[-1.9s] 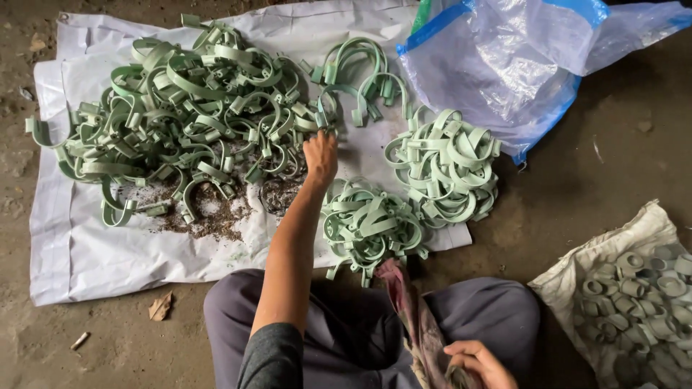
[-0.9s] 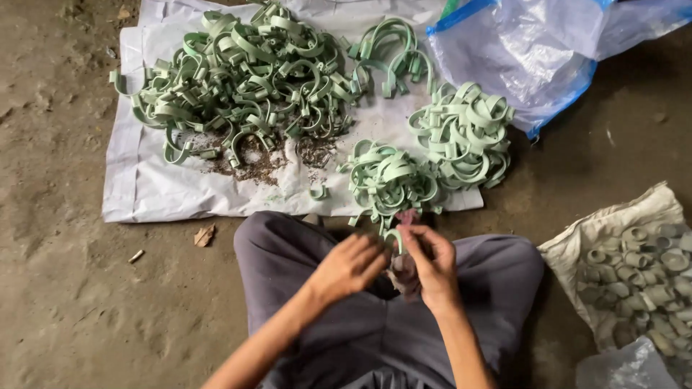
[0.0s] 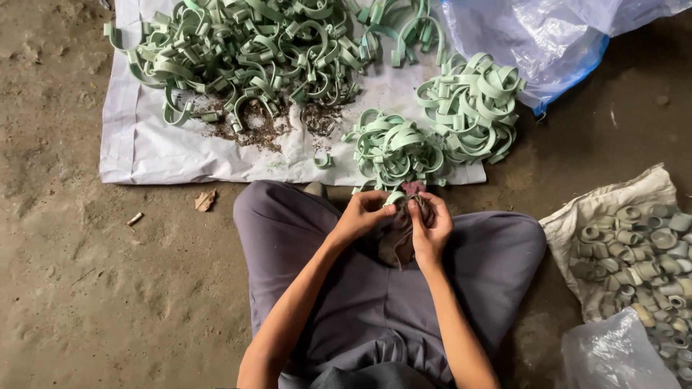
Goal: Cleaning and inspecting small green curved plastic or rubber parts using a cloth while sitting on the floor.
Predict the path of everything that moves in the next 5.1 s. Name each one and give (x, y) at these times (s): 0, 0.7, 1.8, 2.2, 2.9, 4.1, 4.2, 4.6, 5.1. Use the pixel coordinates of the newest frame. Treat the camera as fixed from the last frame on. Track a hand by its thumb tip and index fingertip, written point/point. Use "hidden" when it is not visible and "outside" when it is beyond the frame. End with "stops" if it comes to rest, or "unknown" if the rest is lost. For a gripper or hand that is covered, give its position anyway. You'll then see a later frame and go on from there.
small green curved pipe clamp: (395, 198) (396, 199) (398, 192) (404, 200) (398, 208) (411, 214) (411, 214) (407, 212) (392, 212)
left hand: (400, 206)/(397, 202) (399, 209)/(400, 202) (392, 202)/(395, 200) (399, 208)/(403, 205) (391, 210)/(394, 218) (406, 222)/(406, 215) (406, 222)/(406, 215) (408, 224)/(406, 225) (392, 217)/(387, 229)
right hand: (412, 201)/(418, 195) (405, 199)/(413, 187) (422, 209)/(417, 200) (410, 214)/(417, 206) (408, 202)/(407, 200) (411, 208)/(409, 208) (412, 207)/(409, 208) (419, 206)/(420, 202) (397, 217)/(399, 215)

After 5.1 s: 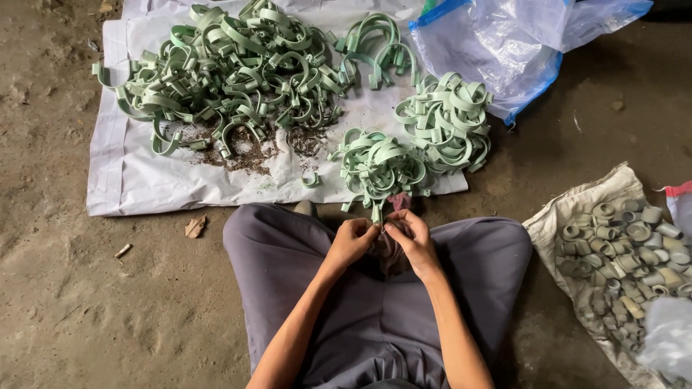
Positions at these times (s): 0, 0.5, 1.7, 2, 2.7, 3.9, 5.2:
small green curved pipe clamp: (379, 220) (387, 226) (405, 229) (401, 230) (401, 236) (405, 246) (401, 258)
dirty maroon cloth rag: (390, 243) (391, 244) (399, 250) (399, 254) (404, 249) (407, 239) (401, 235)
left hand: (379, 226)/(376, 238) (379, 229)/(376, 237) (393, 244)/(394, 246) (388, 249)/(395, 245) (394, 243)/(397, 245) (405, 252)/(400, 251) (401, 259)/(394, 262)
right hand: (384, 225)/(386, 223) (383, 236)/(388, 217) (403, 236)/(403, 235) (392, 238)/(392, 235) (395, 240)/(390, 232) (403, 241)/(401, 235) (407, 261)/(405, 249)

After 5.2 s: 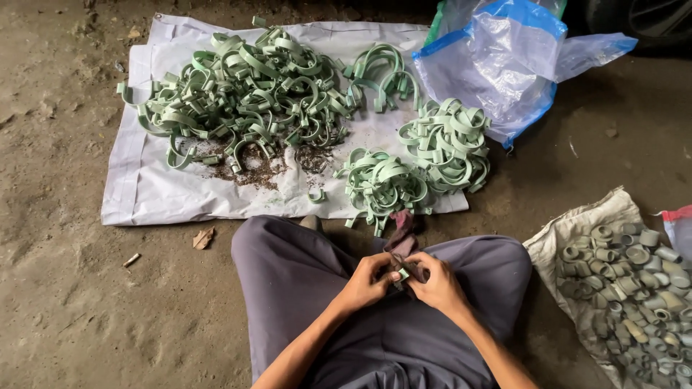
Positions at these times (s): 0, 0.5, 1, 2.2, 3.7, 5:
small green curved pipe clamp: (402, 272) (391, 262) (377, 235) (366, 237) (382, 234) (390, 240)
left hand: (402, 273)/(396, 276) (391, 261)/(388, 265) (373, 232)/(376, 238) (362, 231)/(361, 243) (379, 242)/(378, 242) (388, 245)/(383, 242)
right hand: (408, 276)/(406, 264) (423, 239)/(430, 244) (387, 242)/(394, 242) (398, 248)/(402, 247) (386, 249)/(393, 249) (401, 246)/(408, 247)

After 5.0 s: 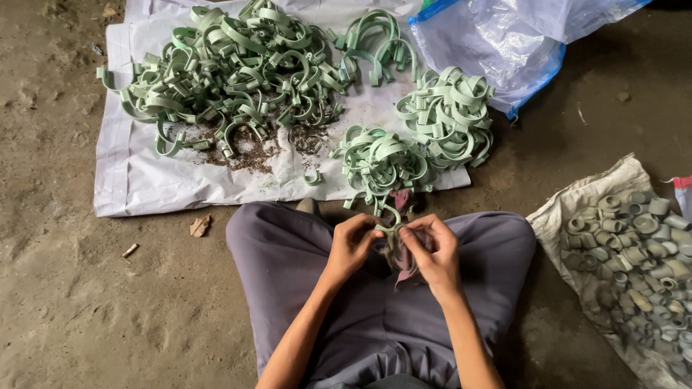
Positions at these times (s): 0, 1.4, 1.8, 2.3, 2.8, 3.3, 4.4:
small green curved pipe clamp: (389, 224) (398, 221) (385, 218) (396, 222) (401, 231) stops
left hand: (386, 229)/(382, 226) (389, 238)/(393, 228) (387, 231)/(386, 227) (385, 235)/(390, 235) (397, 238)/(395, 238) (394, 235)/(393, 237) (380, 224)/(389, 243)
right hand: (401, 230)/(408, 229) (389, 234)/(397, 234) (404, 233)/(408, 232) (393, 230)/(398, 238) (415, 210)/(420, 220) (420, 214)/(423, 221) (414, 221)/(416, 220)

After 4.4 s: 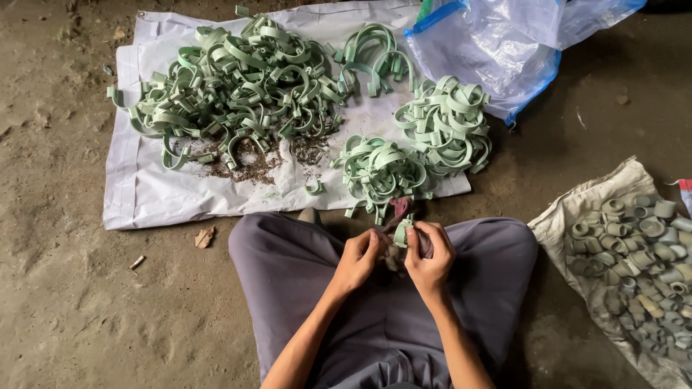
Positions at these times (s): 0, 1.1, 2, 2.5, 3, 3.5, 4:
small green curved pipe clamp: (402, 232) (389, 232) (411, 227) (396, 232) (399, 226) (370, 226) (377, 230)
dirty maroon cloth rag: (402, 244) (400, 240) (404, 245) (406, 244) (400, 239) (437, 237) (403, 236)
left hand: (378, 229)/(388, 248) (378, 236)/(376, 255) (395, 247)/(397, 239) (388, 244)/(389, 250) (391, 239)/(389, 238) (372, 233)/(369, 233) (373, 227)/(368, 226)
right hand: (412, 226)/(414, 225) (386, 240)/(395, 239) (401, 229)/(405, 221) (392, 236)/(404, 235) (397, 223)/(406, 234) (474, 206)/(489, 219) (388, 232)/(394, 237)

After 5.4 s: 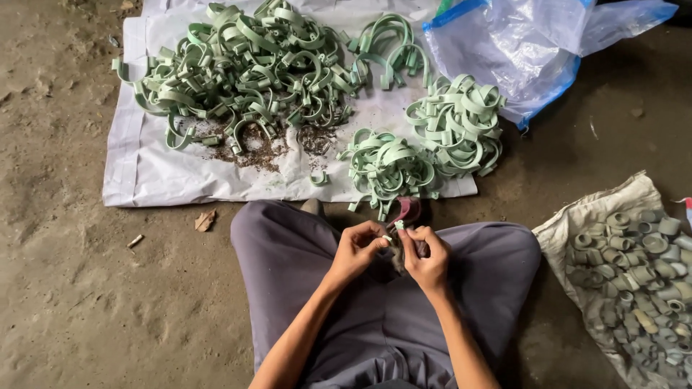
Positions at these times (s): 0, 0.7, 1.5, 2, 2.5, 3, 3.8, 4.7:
small green curved pipe clamp: (394, 231) (394, 237) (379, 245) (404, 230) (386, 227) (393, 233) (389, 230) hidden
dirty maroon cloth rag: (403, 243) (397, 261) (397, 261) (405, 248) (396, 251) (404, 245) (397, 244) (397, 239)
left hand: (395, 238)/(389, 236) (384, 225)/(388, 221) (384, 229)/(369, 215) (404, 244)/(399, 234) (379, 225)/(386, 227) (390, 233)/(393, 233) (393, 237)/(391, 226) (315, 178)/(316, 180)
right hand: (404, 230)/(407, 241) (413, 234)/(406, 226) (383, 235)/(385, 233) (405, 228)/(407, 238) (397, 234)/(401, 240) (407, 229)/(409, 235) (398, 232)/(399, 233) (414, 218)/(413, 215)

